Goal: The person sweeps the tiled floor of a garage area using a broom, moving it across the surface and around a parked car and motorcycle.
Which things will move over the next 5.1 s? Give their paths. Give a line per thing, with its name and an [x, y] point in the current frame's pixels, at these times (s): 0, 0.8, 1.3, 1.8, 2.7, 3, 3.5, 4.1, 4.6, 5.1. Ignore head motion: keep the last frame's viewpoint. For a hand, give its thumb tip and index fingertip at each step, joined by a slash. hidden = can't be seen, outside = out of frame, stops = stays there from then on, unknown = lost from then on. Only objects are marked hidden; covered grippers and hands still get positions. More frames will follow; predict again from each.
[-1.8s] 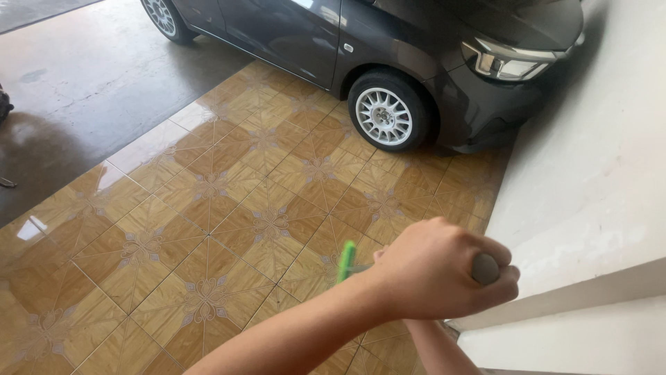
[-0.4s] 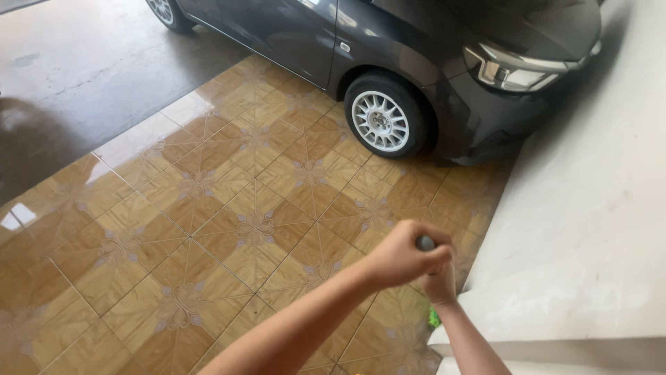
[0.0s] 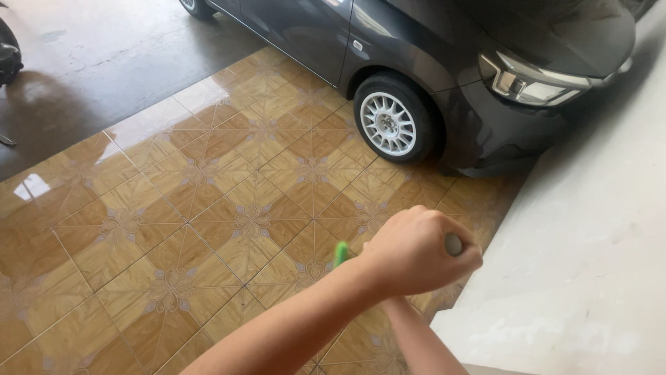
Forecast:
broom with green head and gray handle: [380, 260] [455, 247] [388, 230] [439, 239] [461, 238] [452, 255] [363, 238] [480, 235] [439, 199] [509, 169]
left hand: [467, 255]/[465, 262] [476, 234]/[480, 239] [546, 211]/[513, 232] [457, 228]/[462, 232] [509, 217]/[499, 235] [472, 245]/[471, 252] [503, 224]/[478, 242] [504, 221]/[502, 230] [571, 143]/[554, 165] [540, 145]/[536, 156]
right hand: [374, 246]/[366, 241] [437, 233]/[428, 227] [395, 222]/[394, 221] [420, 235]/[423, 237] [418, 232]/[420, 227] [434, 250]/[434, 256] [368, 241]/[372, 248] [454, 236]/[455, 240] [413, 206]/[409, 210] [480, 177]/[480, 188]

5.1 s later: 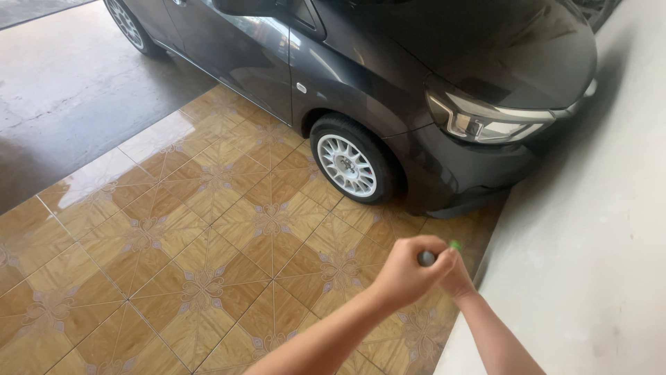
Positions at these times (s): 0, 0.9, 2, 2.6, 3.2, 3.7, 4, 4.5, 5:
broom with green head and gray handle: [438, 259] [414, 224] [456, 212] [416, 218] [440, 192] [467, 196] [475, 163] [478, 179] [472, 166]
left hand: [455, 256]/[454, 264] [450, 187]/[446, 209] [495, 172]/[484, 190] [438, 189]/[437, 196] [479, 143]/[474, 158] [487, 168]/[484, 175] [503, 127]/[500, 141] [496, 158]/[494, 162] [497, 132]/[493, 138]
right hand: [418, 253]/[419, 265] [383, 218]/[378, 231] [412, 215]/[403, 209] [392, 221]/[393, 228] [410, 193]/[411, 183] [450, 205]/[453, 204] [450, 175]/[450, 171] [467, 182]/[472, 184] [476, 169]/[466, 171]

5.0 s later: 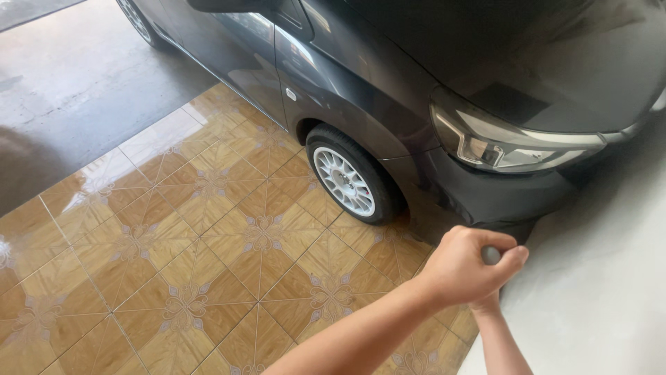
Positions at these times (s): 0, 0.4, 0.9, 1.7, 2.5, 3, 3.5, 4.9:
broom with green head and gray handle: [488, 264] [514, 264] [516, 261] [543, 255] [481, 331] [410, 338] [378, 323] [379, 281]
left hand: [524, 255]/[518, 255] [553, 255]/[543, 265] [552, 254]/[548, 256] [579, 262]/[571, 265] [577, 348]/[567, 333] [423, 364]/[428, 353] [392, 367]/[404, 347] [364, 289]/[368, 283]
right hand: [499, 248]/[485, 248] [519, 241]/[505, 243] [522, 244]/[511, 245] [514, 238]/[522, 248] [437, 288]/[445, 271] [430, 308]/[411, 300] [384, 280]/[372, 264] [377, 270]/[377, 265]

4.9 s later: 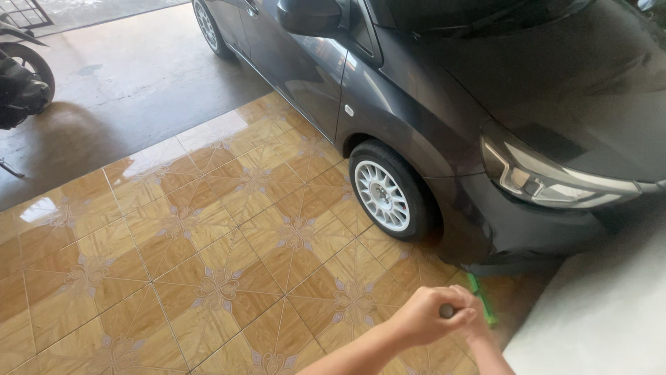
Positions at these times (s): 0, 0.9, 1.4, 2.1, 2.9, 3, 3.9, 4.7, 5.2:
broom with green head and gray handle: [460, 308] [476, 283] [433, 261] [451, 326] [415, 370] [428, 366] [271, 366] outside outside
left hand: [472, 312]/[472, 307] [509, 280]/[500, 281] [488, 250]/[478, 259] [471, 326]/[464, 327] outside outside outside outside outside
right hand: [442, 298]/[442, 293] [458, 274]/[460, 275] [399, 253]/[400, 251] [432, 302]/[434, 300] [376, 315]/[384, 294] [403, 323]/[412, 306] [285, 329]/[309, 300] [340, 366]/[353, 353] [320, 372]/[342, 342]

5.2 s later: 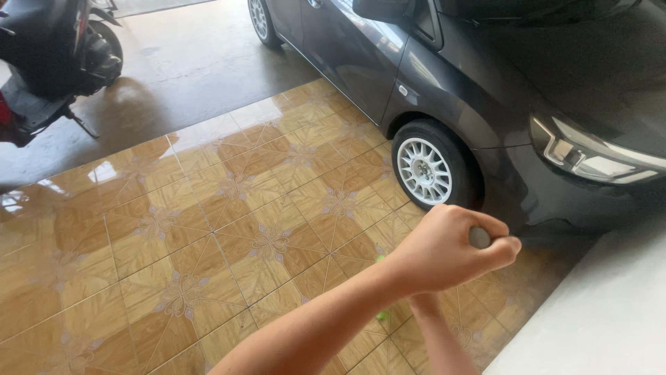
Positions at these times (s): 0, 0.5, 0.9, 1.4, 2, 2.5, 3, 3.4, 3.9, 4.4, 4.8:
broom with green head and gray handle: [434, 269] [444, 294] [385, 282] [399, 288] [338, 275] [399, 274] [401, 262] [430, 240] [460, 258] [436, 220] [480, 226]
left hand: [506, 246]/[503, 257] [472, 266]/[470, 281] [452, 235]/[452, 237] [442, 261]/[445, 261] [402, 251]/[405, 257] [415, 246]/[417, 253] [441, 225]/[440, 231] [513, 192]/[502, 197] [487, 225]/[485, 230] [513, 170]/[503, 178] [520, 182]/[513, 194]
right hand: [399, 250]/[414, 233] [430, 290]/[430, 297] [367, 264]/[366, 266] [381, 278]/[383, 275] [323, 262]/[324, 264] [391, 265]/[393, 266] [382, 262]/[383, 260] [392, 234]/[391, 235] [444, 257]/[445, 261] [397, 213]/[402, 205] [457, 227]/[461, 218]

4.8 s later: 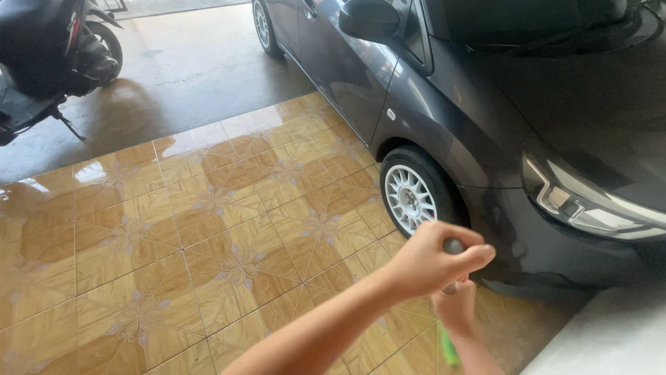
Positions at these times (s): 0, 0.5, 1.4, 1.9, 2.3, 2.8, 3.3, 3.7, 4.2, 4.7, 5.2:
broom with green head and gray handle: [451, 286] [432, 268] [443, 259] [410, 205] [408, 270] [362, 240] [367, 284] [316, 248] [329, 265] [300, 257] [297, 261]
left hand: [487, 256]/[482, 264] [481, 243]/[476, 243] [458, 236]/[459, 241] [453, 197]/[437, 210] [414, 231]/[411, 246] [401, 222]/[399, 229] [365, 250]/[364, 265] [330, 221]/[334, 224] [322, 231]/[326, 241] [322, 217]/[328, 222] [306, 216]/[316, 226]
right hand: [433, 277]/[440, 266] [419, 247]/[425, 232] [433, 259]/[438, 253] [380, 198]/[386, 188] [403, 272]/[406, 278] [366, 225]/[374, 218] [368, 284]/[371, 291] [324, 229]/[332, 219] [336, 265]/[338, 274] [294, 247]/[296, 256] [302, 249]/[306, 267]

